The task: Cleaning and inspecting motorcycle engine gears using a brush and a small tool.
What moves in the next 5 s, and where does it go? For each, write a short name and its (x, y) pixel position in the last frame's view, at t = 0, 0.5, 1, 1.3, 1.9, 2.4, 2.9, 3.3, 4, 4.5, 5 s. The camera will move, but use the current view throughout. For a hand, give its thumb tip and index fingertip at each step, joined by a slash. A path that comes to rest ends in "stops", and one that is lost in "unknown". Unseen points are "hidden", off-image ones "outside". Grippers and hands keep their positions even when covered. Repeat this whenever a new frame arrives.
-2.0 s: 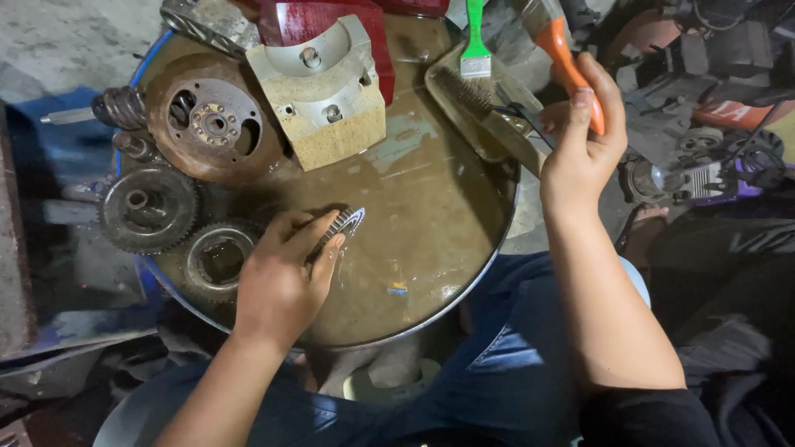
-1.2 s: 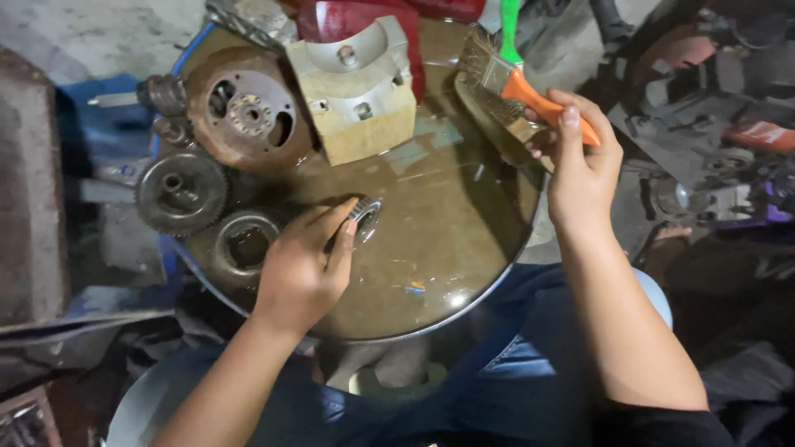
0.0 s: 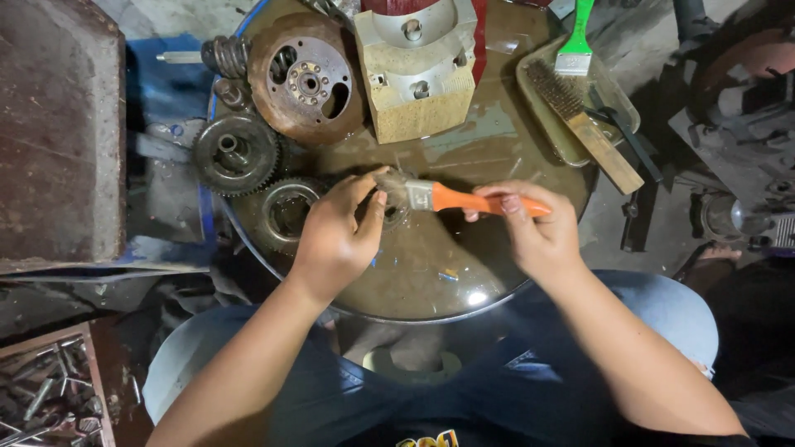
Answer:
orange-handled paintbrush: (450, 199) (467, 184) (448, 204) (478, 173) (450, 209) (481, 178) (440, 222) (484, 178) (506, 167) (483, 162) (465, 179)
toothed steel ring gear: (390, 199) (392, 195) (394, 185) (397, 174) (382, 154) (402, 171) (392, 153) (392, 159) (397, 167) (424, 198) (435, 213)
left hand: (389, 189)/(386, 174) (382, 199)/(385, 171) (382, 196)/(383, 163) (375, 188)/(376, 158) (356, 174)/(350, 145) (374, 187)/(373, 160) (361, 175)/(361, 150) (362, 179)/(357, 154) (365, 181)/(363, 156) (395, 197)/(397, 174) (405, 205)/(411, 182)
right hand: (500, 192)/(475, 194) (513, 180)/(491, 182) (503, 210)/(479, 206) (532, 180)/(507, 179) (502, 208)/(479, 210) (535, 203)/(514, 194) (491, 242)/(467, 232) (538, 203)/(516, 192) (555, 192)/(536, 180) (504, 181)/(494, 174) (469, 212)/(482, 187)

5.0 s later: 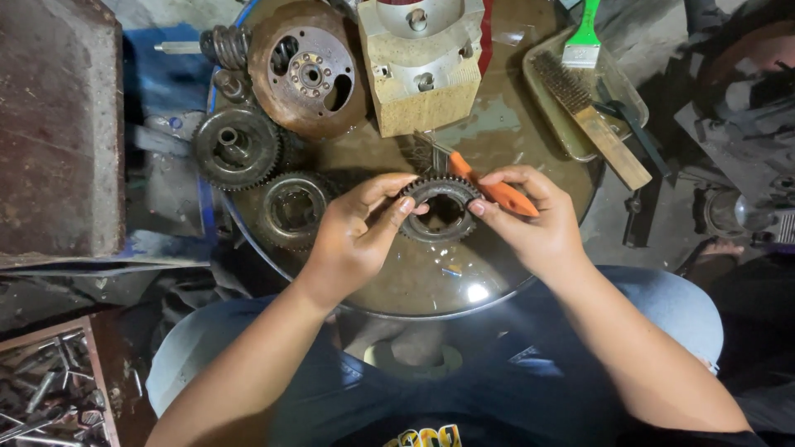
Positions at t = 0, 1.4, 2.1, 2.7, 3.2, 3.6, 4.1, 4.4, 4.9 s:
orange-handled paintbrush: (470, 174) (475, 171) (532, 165) (515, 167) (470, 209) (500, 181) (505, 187) (522, 185) (512, 189)
toothed steel ring gear: (440, 209) (444, 211) (425, 192) (427, 188) (410, 161) (404, 164) (417, 171) (422, 177) (413, 167)
left hand: (409, 201)/(416, 178) (444, 238)/(444, 231) (417, 210)/(429, 213) (413, 190)/(420, 199) (383, 173)/(397, 165) (374, 171)/(392, 160) (386, 174)/(403, 166) (389, 177)/(407, 167) (372, 171)/(392, 163)
right hand: (473, 208)/(488, 183) (478, 197)/(491, 174) (604, 189)/(581, 169) (585, 189)/(561, 174) (528, 221)/(505, 212) (559, 193)/(542, 185) (567, 192)/(541, 187) (583, 200)/(561, 190) (574, 201)/(551, 196)

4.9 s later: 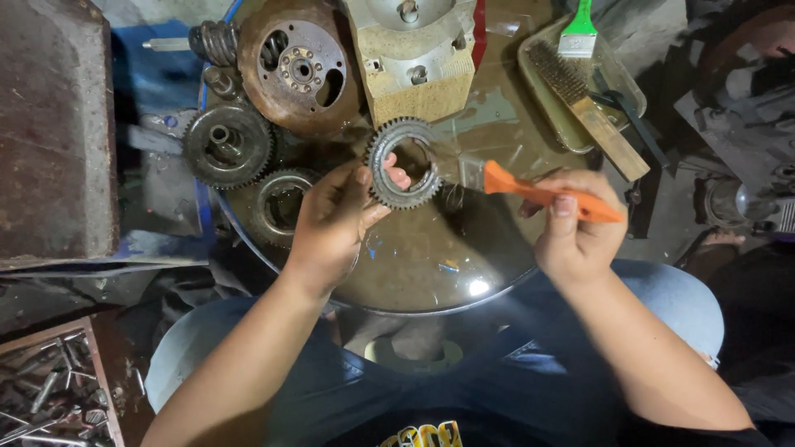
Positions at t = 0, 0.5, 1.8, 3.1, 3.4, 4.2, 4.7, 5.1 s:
orange-handled paintbrush: (507, 183) (521, 170) (593, 152) (614, 128) (620, 130) (632, 122) (622, 118) (616, 120)
toothed steel ring gear: (406, 163) (419, 180) (231, 146) stops
left hand: (365, 167)/(386, 158) (386, 180)/(401, 175) (241, 163)/(228, 134) (252, 176)/(252, 144) (288, 192)/(272, 154) (321, 248)/(289, 165) (327, 238)/(287, 165) (329, 241)/(272, 168)
right hand: (570, 194)/(547, 189) (585, 186)/(563, 175) (672, 179)/(657, 163) (687, 167)/(664, 144) (690, 170)/(668, 145) (691, 163)/(676, 136) (681, 158)/(671, 138) (674, 158)/(665, 138)

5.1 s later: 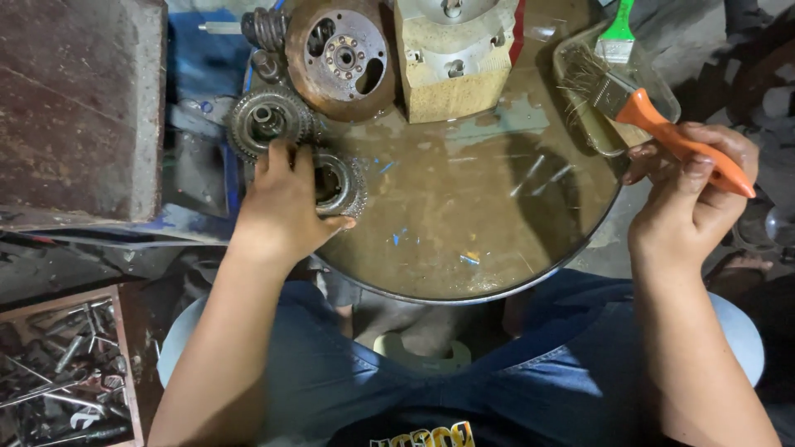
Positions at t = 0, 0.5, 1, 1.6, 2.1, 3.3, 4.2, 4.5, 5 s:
orange-handled paintbrush: (648, 118) (646, 117) (642, 118) (669, 107) (643, 123) (620, 131) (629, 130) (625, 122) (617, 124)
toothed steel ring gear: (327, 185) (327, 185) (327, 185) (327, 185) (327, 185) (325, 193) (341, 192) (383, 175) (417, 174)
left hand: (353, 225)/(305, 150) (356, 231)/(307, 157) (359, 231)/(308, 169) (358, 235)/(309, 168) (358, 232)/(305, 162) (316, 181)/(312, 153) (335, 175)/(328, 164) (374, 171)/(370, 155) (412, 171)/(409, 157)
right hand: (705, 155)/(697, 138) (701, 156)/(695, 138) (694, 156)/(691, 138) (718, 134)/(706, 118) (680, 121)/(670, 119) (646, 131)/(639, 127) (635, 132)/(627, 129) (629, 126)/(621, 123) (619, 128)/(611, 124)

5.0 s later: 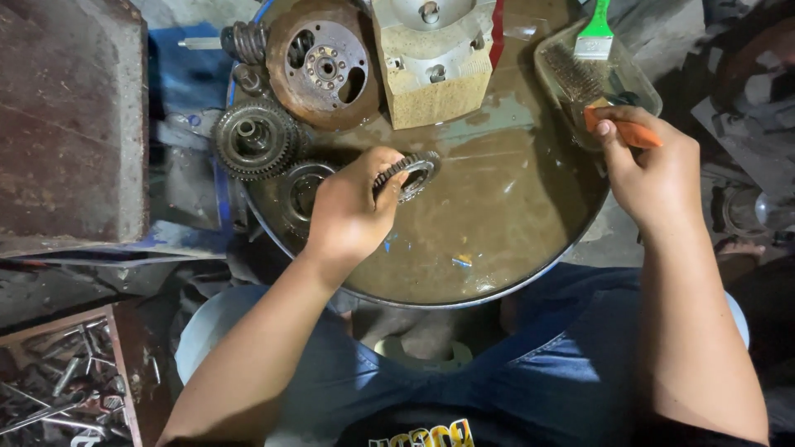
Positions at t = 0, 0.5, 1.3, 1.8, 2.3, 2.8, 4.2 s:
orange-handled paintbrush: (601, 119) (601, 121) (690, 86) (696, 86) (642, 90) (606, 114) (590, 129)
right hand: (603, 124)/(595, 120) (603, 126)/(595, 120) (699, 111)/(699, 83) (706, 112)/(707, 82) (654, 103)/(648, 90) (612, 121)/(608, 111) (577, 175)/(594, 120)

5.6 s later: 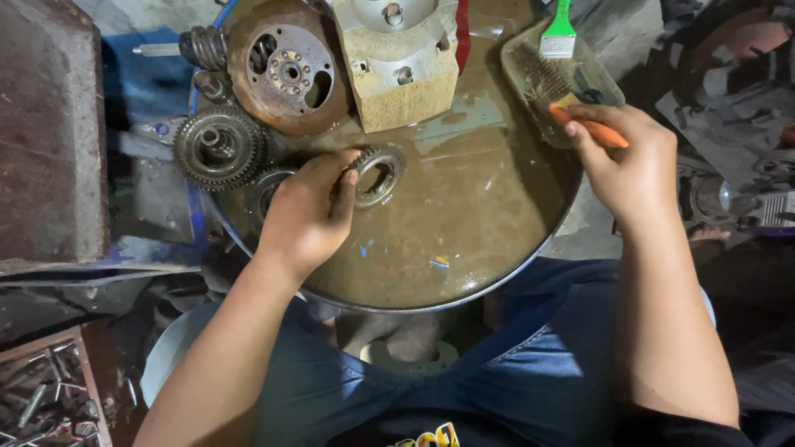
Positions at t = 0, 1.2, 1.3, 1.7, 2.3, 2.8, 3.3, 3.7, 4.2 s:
orange-handled paintbrush: (564, 117) (639, 76) (601, 104) (609, 92) (635, 70) (598, 87) (529, 124) (442, 182) (444, 175)
right hand: (574, 125)/(569, 114) (656, 93)/(650, 80) (627, 100)/(615, 97) (628, 98)/(616, 93) (652, 96)/(646, 78) (608, 109)/(603, 93) (564, 133)/(546, 121) (483, 191)/(463, 178) (481, 186)/(463, 171)

